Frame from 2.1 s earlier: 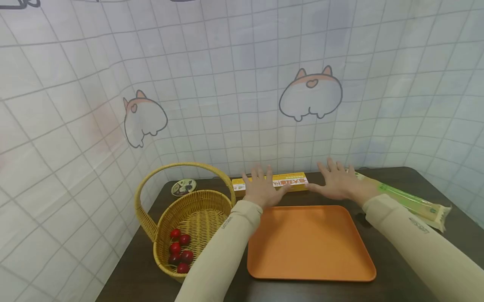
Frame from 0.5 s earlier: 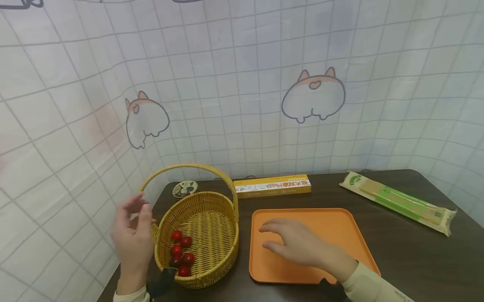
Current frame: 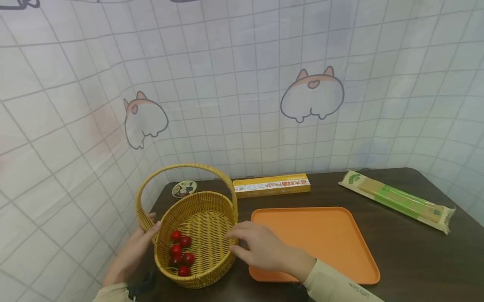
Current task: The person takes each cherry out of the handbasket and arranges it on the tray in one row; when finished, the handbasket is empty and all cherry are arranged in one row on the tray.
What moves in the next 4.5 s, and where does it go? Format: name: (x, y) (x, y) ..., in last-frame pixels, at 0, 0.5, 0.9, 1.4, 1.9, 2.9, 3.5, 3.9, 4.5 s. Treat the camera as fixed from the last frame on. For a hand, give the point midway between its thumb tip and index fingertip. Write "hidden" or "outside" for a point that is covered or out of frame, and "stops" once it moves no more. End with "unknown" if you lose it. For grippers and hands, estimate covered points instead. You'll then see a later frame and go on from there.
yellow wicker basket: (196, 237) (202, 234) stops
dark red cherry: (188, 258) (188, 258) (188, 258) (188, 258) (199, 254) (210, 235) (237, 223) (251, 215) (265, 213)
left hand: (161, 214) (174, 217) (177, 213) (175, 213) (173, 213) stops
right hand: (228, 239) (216, 239) (208, 237) (205, 246) (204, 252) (208, 234) (234, 226) (247, 216) (262, 213)

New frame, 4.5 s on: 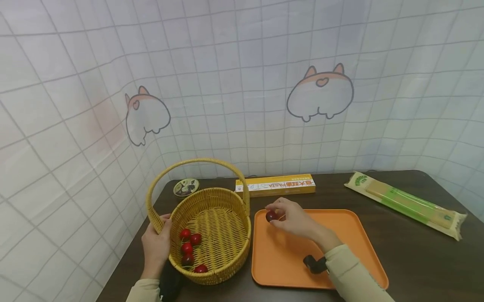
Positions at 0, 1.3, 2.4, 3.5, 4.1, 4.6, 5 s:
dark red cherry: (271, 216) (265, 230) stops
right hand: (267, 214) (262, 227) (261, 223) (224, 237) (203, 254) (205, 262) (206, 264)

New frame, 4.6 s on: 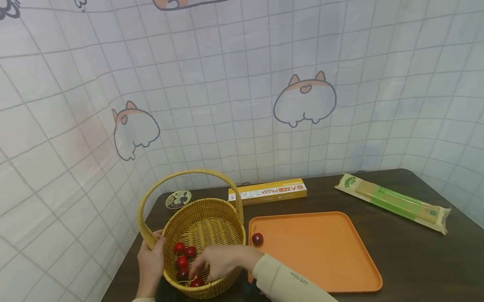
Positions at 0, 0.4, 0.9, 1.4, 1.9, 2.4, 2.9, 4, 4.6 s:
red cherry: (197, 284) (197, 283) (202, 280) (207, 262) (228, 247) (256, 227) (271, 223) (272, 234) (269, 236)
right hand: (201, 275) (202, 277) (201, 277) (203, 260) (224, 247) (250, 228) (266, 222) (267, 232) (265, 234)

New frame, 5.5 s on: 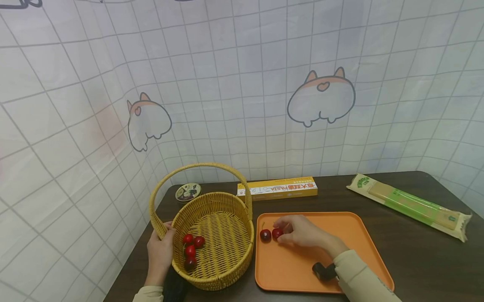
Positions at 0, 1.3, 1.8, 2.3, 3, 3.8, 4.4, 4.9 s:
dark red cherry: (191, 263) (191, 263) (191, 263) (191, 263) (191, 263) (197, 270) (200, 267) (211, 254)
right hand: (273, 230) (255, 224) (219, 246) (202, 255) (195, 256) (197, 269) (200, 265) (207, 252)

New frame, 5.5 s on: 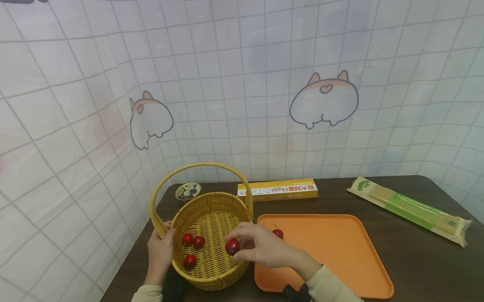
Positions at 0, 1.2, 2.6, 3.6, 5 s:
dark red cherry: (233, 247) (288, 217) (292, 233) stops
right hand: (229, 244) (282, 216) (287, 231) (285, 233) (282, 214)

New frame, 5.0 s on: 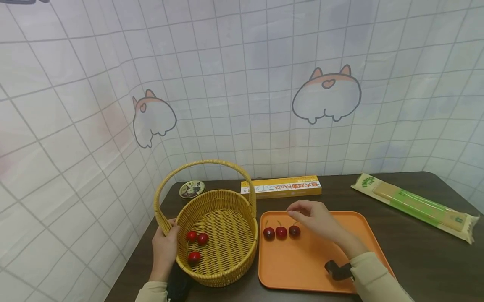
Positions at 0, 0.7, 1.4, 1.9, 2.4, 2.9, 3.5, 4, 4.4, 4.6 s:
bright red cherry: (194, 258) (194, 258) (194, 258) (194, 258) (195, 261) (203, 263) (212, 252) (223, 245) (239, 238) (243, 235)
right hand: (285, 211) (235, 234) (201, 243) (195, 252) (198, 261) (202, 263) (209, 251) (218, 245) (234, 237) (239, 234)

